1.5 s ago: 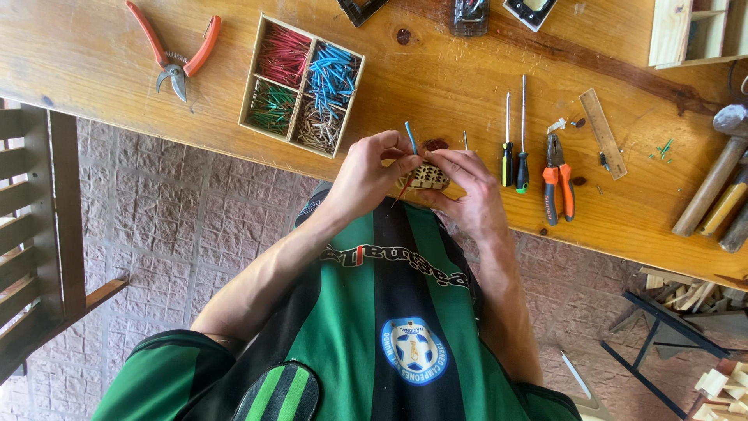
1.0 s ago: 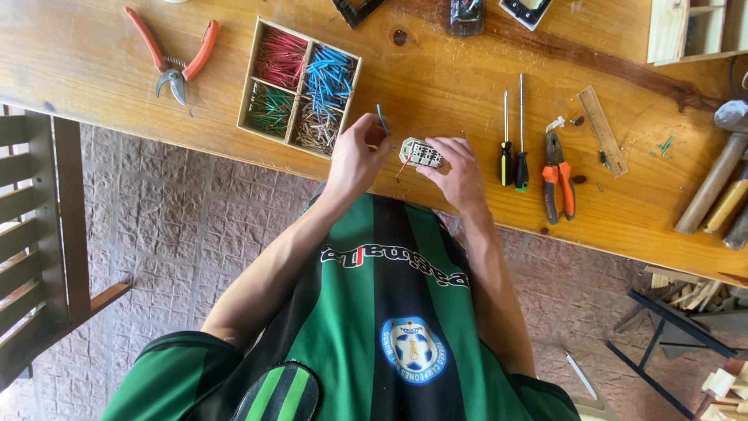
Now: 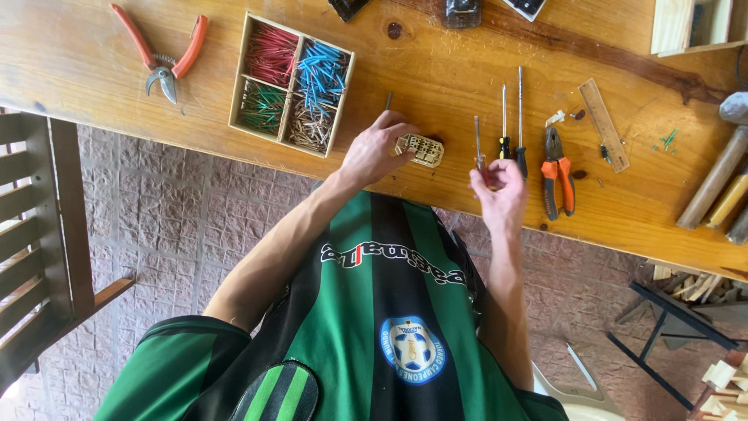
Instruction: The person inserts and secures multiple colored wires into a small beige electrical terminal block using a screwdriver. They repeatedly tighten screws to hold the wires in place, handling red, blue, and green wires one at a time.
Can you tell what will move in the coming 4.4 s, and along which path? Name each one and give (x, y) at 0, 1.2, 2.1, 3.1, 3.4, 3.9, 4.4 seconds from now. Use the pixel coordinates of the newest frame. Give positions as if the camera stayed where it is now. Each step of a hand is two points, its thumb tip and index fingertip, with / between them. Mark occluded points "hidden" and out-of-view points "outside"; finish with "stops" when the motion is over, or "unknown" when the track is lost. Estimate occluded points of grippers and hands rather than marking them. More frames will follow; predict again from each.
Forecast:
small orange-handled screwdriver: (479, 158) (443, 139) (422, 152) (418, 149) (427, 155) (473, 156) (477, 152)
right hand: (473, 175)/(487, 169) (438, 145)/(448, 133) (439, 150)/(424, 135) (407, 141)/(429, 121) (440, 156)/(430, 141) (477, 161)/(476, 151) (418, 170)/(429, 140)

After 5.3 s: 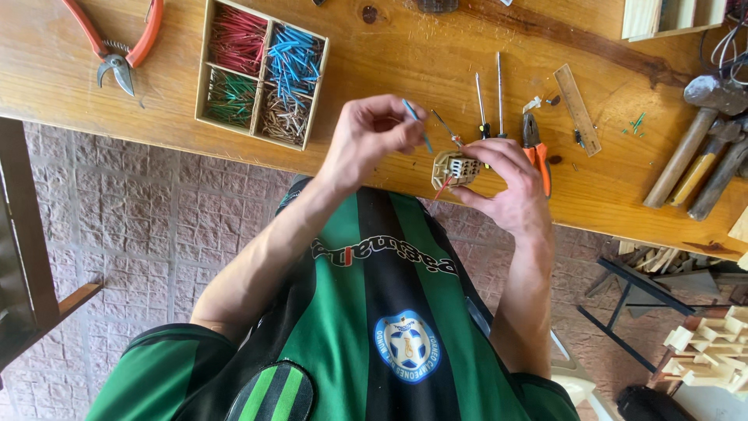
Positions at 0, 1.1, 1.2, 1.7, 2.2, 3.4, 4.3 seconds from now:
beige electrical terminal block: (456, 170) (454, 187) (453, 188) (446, 198) (441, 199) (442, 212) (443, 222)
short blue wire: (418, 125) (439, 157) (438, 158) (432, 165) (427, 168) hidden hidden
left hand: (427, 129)/(426, 119) (437, 164)/(446, 153) (437, 166)/(447, 155) (433, 174)/(441, 162) (428, 178)/(434, 165) (429, 201)/(420, 198) (427, 226)/(418, 220)
right hand: (448, 189)/(462, 149) (453, 204)/(461, 163) (453, 205)/(461, 165) (447, 216)/(454, 174) (438, 220)/(449, 177) (431, 229)/(450, 189) (433, 230)/(448, 206)

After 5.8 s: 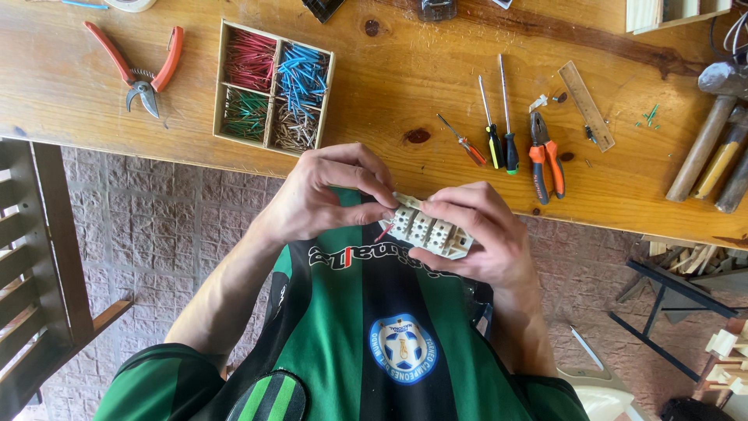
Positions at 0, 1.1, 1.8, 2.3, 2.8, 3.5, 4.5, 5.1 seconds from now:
beige electrical terminal block: (428, 229) (442, 217) (437, 204) (444, 177) (428, 181) (427, 173) (409, 155) (401, 147)
short blue wire: hidden hidden hidden (391, 172) (369, 157) (367, 148) (353, 135) (355, 132)
small orange-handled screwdriver: (464, 141) (464, 141) (464, 141) (464, 141) (464, 141) (464, 141) (462, 142) (466, 164)
left hand: (396, 218)/(396, 205) (407, 216)/(401, 225) (408, 199)/(400, 204) (432, 199)/(422, 143) (402, 171)/(408, 166) (403, 160)/(415, 148) (386, 144)/(394, 138) (385, 140)/(392, 135)
right hand: (410, 239)/(424, 205) (441, 231)/(465, 216) (439, 228)/(444, 175) (443, 200)/(447, 150) (427, 200)/(435, 152) (423, 195)/(436, 145) (458, 148)/(473, 131) (467, 172)/(484, 147)

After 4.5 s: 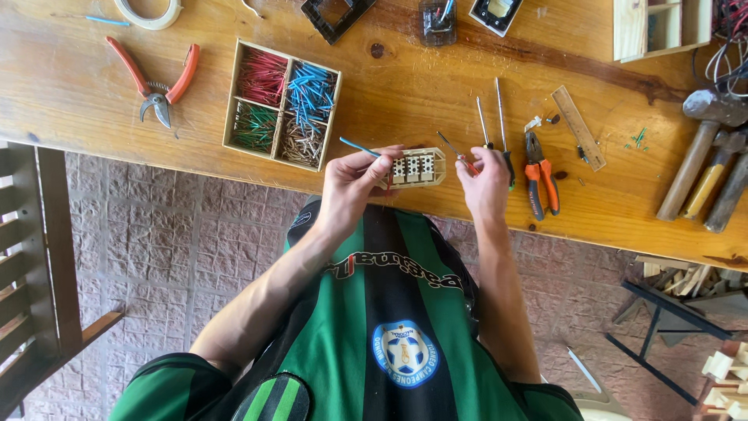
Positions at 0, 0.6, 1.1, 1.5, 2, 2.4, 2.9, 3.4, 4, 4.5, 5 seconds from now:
short blue wire: (361, 149) (363, 146) (366, 149) (366, 151) (362, 147) (367, 150) (373, 144) (385, 147) stops
small orange-handled screwdriver: (463, 159) (469, 176) (452, 175) (436, 178) (422, 173) (431, 164) (439, 172) (453, 174) (449, 178) (458, 172) (457, 171)
right hand: (459, 165)/(473, 149) (468, 186)/(485, 163) (448, 181)/(462, 177) (434, 193)/(444, 181) (441, 184)/(439, 163) (427, 181)/(463, 109) (423, 188)/(441, 161) (420, 183)/(452, 152) (446, 181)/(439, 172) (430, 173)/(446, 168) (421, 170)/(447, 165)

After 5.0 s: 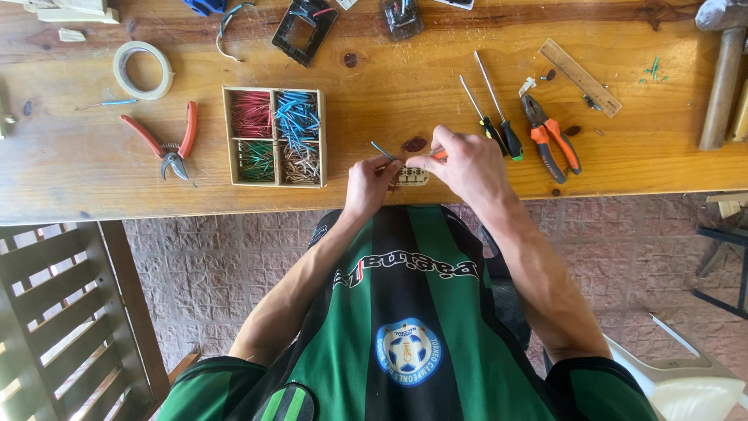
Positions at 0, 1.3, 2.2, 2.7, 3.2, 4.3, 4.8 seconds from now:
beige electrical terminal block: (408, 174) (403, 171) (399, 163) (391, 155) stops
short blue wire: (383, 152) (378, 153) (372, 146) (358, 139) (369, 137) stops
small orange-handled screwdriver: (432, 157) (429, 165) (433, 158) (446, 138) (466, 154) (450, 154) (448, 152)
left hand: (399, 162)/(400, 160) (396, 164)/(397, 158) (386, 156)/(391, 151) (375, 148)/(382, 145) (383, 145)/(390, 140) (370, 173)/(367, 160) (260, 175)/(249, 156)
right hand: (411, 164)/(437, 153) (409, 164)/(430, 166) (418, 161)/(446, 163) (452, 147)/(454, 131) (466, 157)/(468, 150) (451, 168)/(457, 155) (448, 158)/(455, 149)

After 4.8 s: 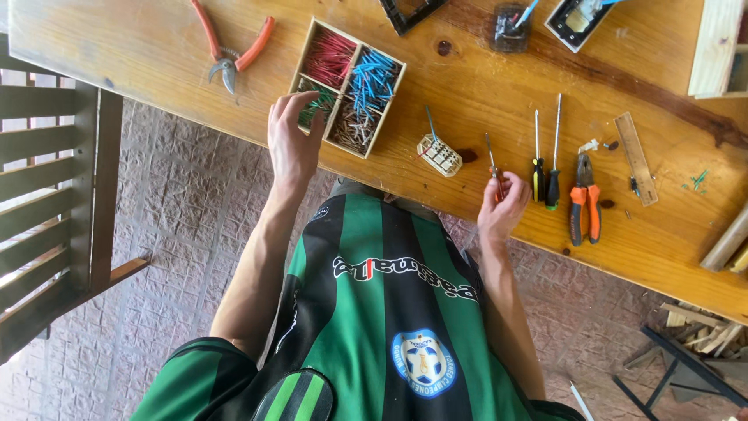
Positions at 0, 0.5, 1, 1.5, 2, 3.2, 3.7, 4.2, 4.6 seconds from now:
small orange-handled screwdriver: (496, 172) (492, 171) (492, 174) (492, 172) (493, 170) (504, 173) (490, 155) (473, 148) (471, 146)
short red wire: hidden hidden hidden (291, 56) (392, 127) hidden (421, 186) stops
left hand: (318, 118)/(317, 95) (294, 86)/(307, 79) (318, 72)/(315, 71) (308, 63)/(310, 59) (385, 142)/(381, 140) (440, 170)/(452, 148) stops
right hand: (494, 178)/(503, 172) (510, 171)/(507, 172) (513, 174)/(507, 177) (514, 174)/(507, 178) (508, 173)/(507, 176) (501, 176)/(509, 172) (478, 153)/(484, 151) (470, 159)/(476, 140) (469, 155)/(469, 134)

